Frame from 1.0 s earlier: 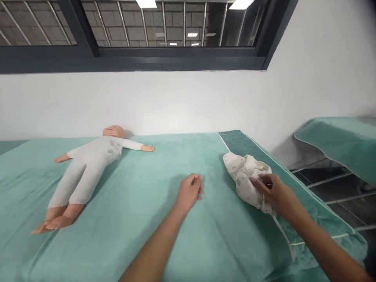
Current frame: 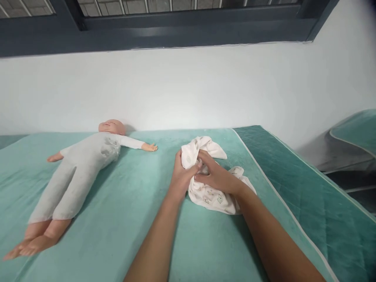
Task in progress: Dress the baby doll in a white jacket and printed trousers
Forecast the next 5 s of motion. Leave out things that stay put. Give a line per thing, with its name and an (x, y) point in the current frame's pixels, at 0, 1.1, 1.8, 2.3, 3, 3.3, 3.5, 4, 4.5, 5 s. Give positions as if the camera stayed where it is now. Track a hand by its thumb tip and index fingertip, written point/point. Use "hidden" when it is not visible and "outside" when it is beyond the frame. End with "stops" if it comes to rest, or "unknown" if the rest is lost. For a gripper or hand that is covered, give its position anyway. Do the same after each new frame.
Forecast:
white baby jacket: (213, 186) (205, 186) (203, 181) (210, 190) (207, 192) (207, 181) (211, 178) (207, 187) (198, 204) (201, 203)
printed baby trousers: hidden (211, 161) (226, 150) (209, 154) (203, 157) (235, 160) (288, 164) (298, 191) (308, 192) (308, 192)
left hand: (200, 164)/(189, 148) (189, 159)/(190, 159) (181, 155)/(182, 153) (202, 167)/(196, 155) (197, 170)/(192, 157) (195, 166)/(190, 157) (192, 166)/(186, 155) unknown
right hand: (195, 176)/(188, 155) (213, 153)/(214, 148) (218, 149)/(222, 139) (204, 155)/(208, 145) (199, 166)/(201, 148) (229, 161)/(236, 144) (282, 159)/(289, 144) (276, 172)/(289, 163) (211, 169)/(188, 152) (268, 155)/(238, 141)

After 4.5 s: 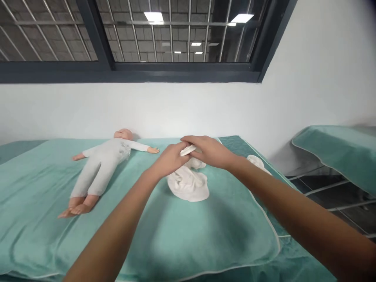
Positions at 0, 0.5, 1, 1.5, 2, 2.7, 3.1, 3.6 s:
white baby jacket: (188, 179) (188, 174) (192, 179) (184, 187) (184, 188) (183, 169) stops
left hand: (189, 156)/(192, 155) (152, 145)/(160, 140) (149, 155)/(154, 156) (157, 164)/(151, 161) (173, 171)/(170, 166) (174, 156)/(169, 152) (174, 156)/(169, 152) (177, 165)/(169, 159)
right hand: (192, 151)/(181, 144) (207, 139)/(200, 136) (240, 157)/(224, 158) (217, 161)/(209, 156) (192, 170)/(198, 162) (190, 156)/(196, 149) (191, 156)/(196, 150) (188, 166)/(193, 159)

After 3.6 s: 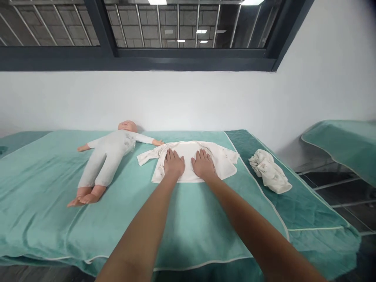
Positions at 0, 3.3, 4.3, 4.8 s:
baby doll: (115, 146) (195, 153) (198, 149) (197, 150)
white baby jacket: (187, 161) (170, 165) (171, 169) (172, 168)
left hand: (182, 157)/(174, 151) (175, 153)/(179, 155) (156, 149)/(155, 151) (157, 148)/(156, 152)
right hand: (193, 159)/(199, 151) (185, 134)/(186, 128) (163, 151)/(167, 149) (164, 155)/(168, 152)

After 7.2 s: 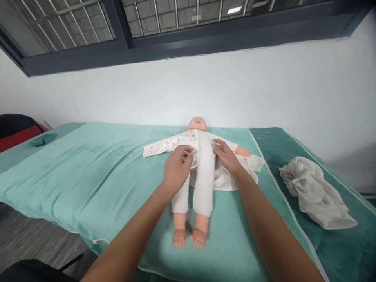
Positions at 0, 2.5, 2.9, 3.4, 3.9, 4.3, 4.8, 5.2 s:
baby doll: (200, 154) (191, 146) (188, 142) (189, 145) (190, 156) stops
white baby jacket: (189, 147) (215, 167) (218, 162) (219, 156) (194, 152) (193, 153) stops
left hand: (191, 154)/(193, 154) (214, 138)/(218, 137) (211, 139)/(215, 138) (218, 141)/(218, 136) (199, 126)/(197, 125) (198, 130)/(199, 128) (189, 132)/(188, 128) (160, 151)/(162, 142)
right hand: (212, 146)/(212, 141) (233, 142)/(233, 146) (255, 129)/(243, 138) (231, 129)/(226, 133) (202, 147)/(198, 140) (197, 164)/(199, 154) (197, 168)/(202, 172) (218, 148)/(218, 147)

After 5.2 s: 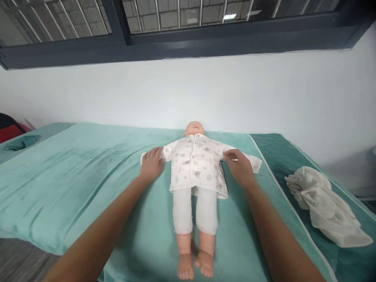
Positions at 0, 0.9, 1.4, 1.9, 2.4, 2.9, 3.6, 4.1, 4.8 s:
left hand: (161, 158)/(163, 148) (145, 153)/(144, 151) (138, 152)/(138, 151) (140, 152)/(140, 150) (140, 152)/(140, 150) (138, 151)/(138, 148) (171, 161)/(174, 159) (174, 161)/(173, 167) (175, 196)/(176, 190)
right hand: (225, 156)/(224, 155) (247, 166)/(252, 164) (257, 160)/(262, 160) (258, 156)/(262, 155) (258, 158)/(258, 146) (255, 158)/(254, 147) (201, 151)/(199, 142) (194, 180)/(194, 157) (211, 190)/(203, 182)

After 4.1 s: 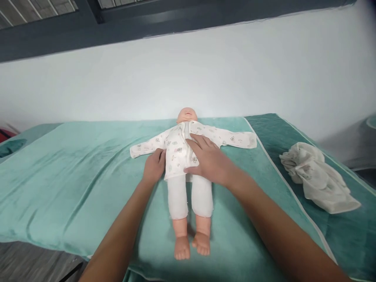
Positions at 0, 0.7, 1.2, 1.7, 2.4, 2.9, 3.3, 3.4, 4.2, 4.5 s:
baby doll: (187, 151) (187, 151) (187, 151) (187, 151) (187, 151) (187, 151) (191, 151) (192, 150) (195, 141) (196, 142)
white baby jacket: (187, 150) (190, 148) (189, 150) (188, 153) (188, 152) (191, 150) (192, 148) (193, 147) (196, 139) (196, 139)
left hand: (166, 151)/(166, 157) (169, 185)/(170, 179) (166, 185)/(167, 187) (162, 174)/(165, 172) (166, 147)/(175, 153) (168, 147)/(177, 146) (173, 143)/(180, 142) (175, 143)/(180, 140) (174, 135)/(180, 133) (154, 137)/(161, 133)
right hand: (186, 167)/(185, 144) (203, 175)/(195, 168) (206, 174)/(202, 177) (195, 137)/(193, 137) (187, 123)/(189, 126) (217, 124)/(216, 135) (214, 141)/(217, 152) unknown

